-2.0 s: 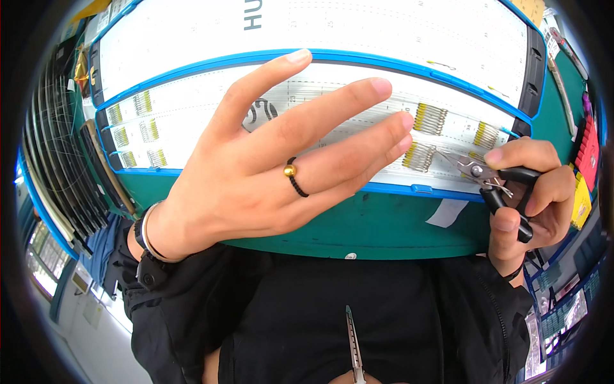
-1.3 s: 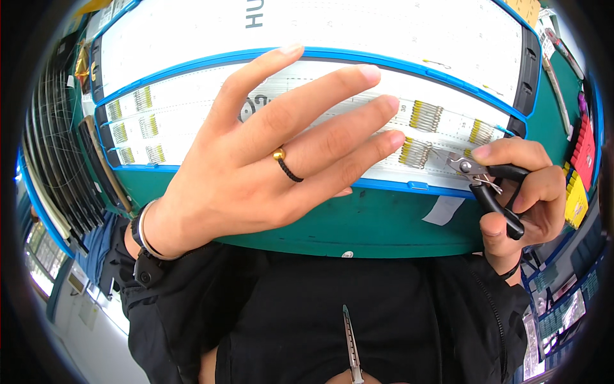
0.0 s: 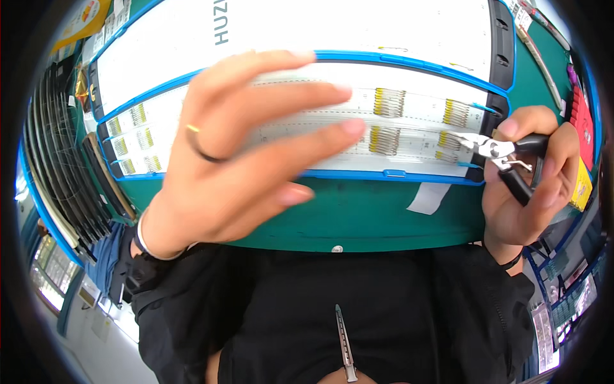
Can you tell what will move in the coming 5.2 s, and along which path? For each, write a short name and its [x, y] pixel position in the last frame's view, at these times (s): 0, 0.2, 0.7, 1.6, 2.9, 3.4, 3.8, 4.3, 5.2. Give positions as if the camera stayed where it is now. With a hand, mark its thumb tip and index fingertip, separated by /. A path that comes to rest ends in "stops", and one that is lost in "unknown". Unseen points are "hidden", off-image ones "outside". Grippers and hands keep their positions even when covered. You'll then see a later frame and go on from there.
black-handled pliers: [505, 154] [518, 167] [517, 174] [514, 159] [499, 171] stops
left hand: [307, 191]/[322, 137] [209, 380]/[198, 380] [265, 323]/[296, 312] [339, 215]/[353, 150] [363, 169]/[419, 156] [362, 168]/[416, 151] [362, 164]/[414, 148] [356, 170]/[417, 154] [361, 166]/[408, 147]
right hand: [543, 195]/[537, 160] [561, 190]/[551, 166] [551, 198]/[546, 172] [525, 177]/[542, 165] [508, 193]/[530, 187] [498, 195]/[526, 187] [502, 188]/[531, 176] [512, 182]/[532, 179] [498, 185]/[528, 178]

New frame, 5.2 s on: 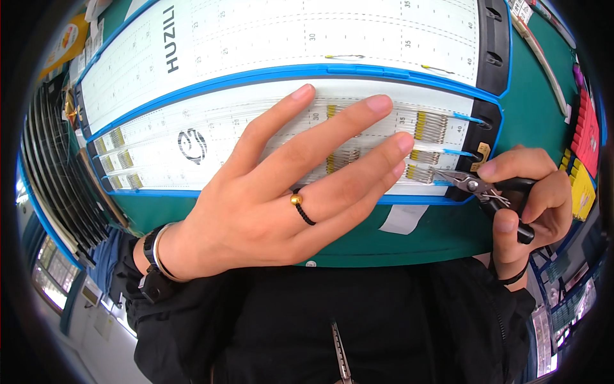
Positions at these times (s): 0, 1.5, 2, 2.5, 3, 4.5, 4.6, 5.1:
left hand: [334, 185]/[382, 168] [338, 190]/[385, 172] [342, 190]/[388, 174] [331, 180]/[388, 166] [335, 185]/[395, 168] [334, 184]/[392, 168] [333, 183]/[391, 166] [328, 189]/[390, 162]
right hand: [486, 214]/[524, 206] [486, 217]/[529, 203] [478, 216]/[524, 206] [497, 220]/[531, 198] [503, 215]/[530, 203] [496, 210]/[529, 201] [488, 214]/[526, 202] [500, 214]/[532, 194]

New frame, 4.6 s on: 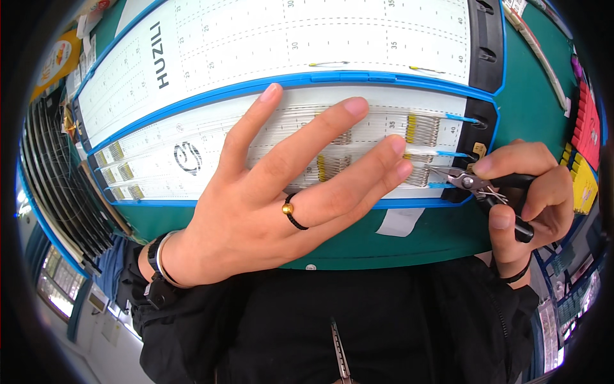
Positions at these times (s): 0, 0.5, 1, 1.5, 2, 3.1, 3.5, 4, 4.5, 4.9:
left hand: [329, 187]/[385, 170] [324, 194]/[383, 165] [326, 191]/[385, 165] [329, 190]/[387, 169] [331, 191]/[385, 172] [324, 195]/[377, 167] [317, 197]/[385, 169] [329, 193]/[384, 169] [332, 190]/[383, 168] [319, 196]/[376, 162]
right hand: [484, 217]/[524, 203] [496, 217]/[530, 194] [490, 228]/[532, 192] [504, 217]/[530, 194] [507, 210]/[530, 198] [499, 217]/[533, 200] [501, 211]/[531, 195] [508, 205]/[532, 197] [496, 208]/[527, 197] [499, 214]/[529, 195]

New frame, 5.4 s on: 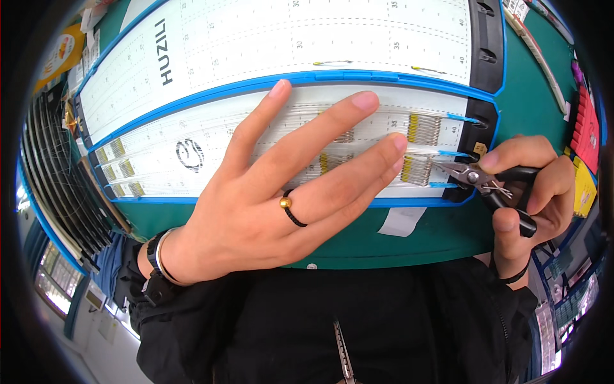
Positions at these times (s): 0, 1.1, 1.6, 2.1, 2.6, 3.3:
left hand: [319, 194]/[375, 164] [340, 190]/[395, 168] [339, 190]/[390, 169] [322, 194]/[377, 158] [323, 193]/[377, 161] [335, 198]/[389, 169]
right hand: [494, 225]/[529, 194] [516, 197]/[537, 190] [502, 200]/[532, 192] [500, 202]/[533, 187] [503, 207]/[535, 190] [497, 205]/[535, 195]

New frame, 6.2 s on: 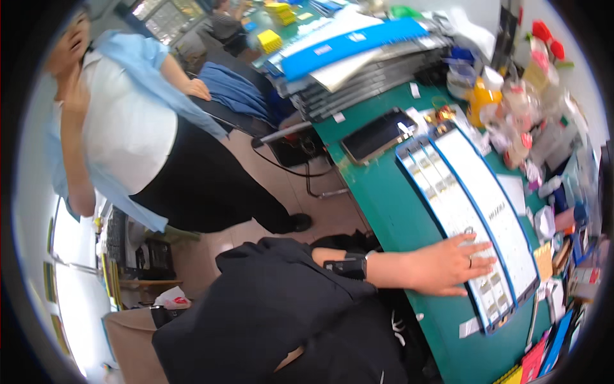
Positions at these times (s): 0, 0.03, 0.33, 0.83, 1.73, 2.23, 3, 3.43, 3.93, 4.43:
left hand: [461, 295]/[488, 267] [461, 295]/[488, 267] [461, 296]/[488, 269] [460, 291]/[486, 266] [454, 284]/[482, 265] unknown
right hand: [504, 349]/[514, 347] [505, 348]/[514, 345] [511, 342]/[520, 337] [502, 351]/[508, 343] [537, 318]/[542, 323] [538, 269]/[557, 254] [539, 270]/[555, 260] stops

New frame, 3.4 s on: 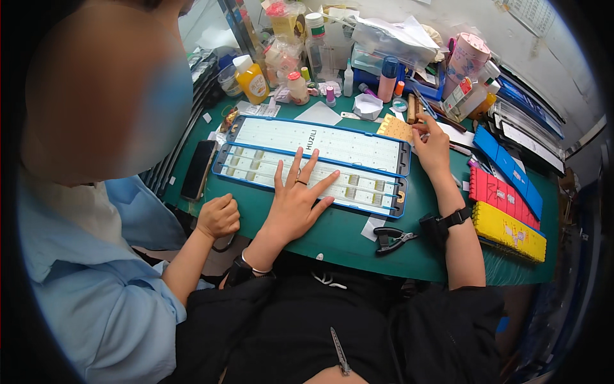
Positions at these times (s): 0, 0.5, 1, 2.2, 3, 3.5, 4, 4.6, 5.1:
tan sticker sheet: [396, 130] [396, 130] [396, 130] [396, 130] [396, 130] [396, 130] [403, 122] [339, 173] [344, 169]
left hand: [330, 197]/[337, 174] [331, 199]/[321, 163] unknown
right hand: [414, 129]/[418, 115] [413, 133]/[416, 119] [414, 133]/[416, 118] [413, 131]/[414, 124] [409, 132]/[410, 126] [411, 127]/[416, 120] [419, 117]/[421, 113] [367, 162]/[369, 159] [377, 157]/[381, 158]

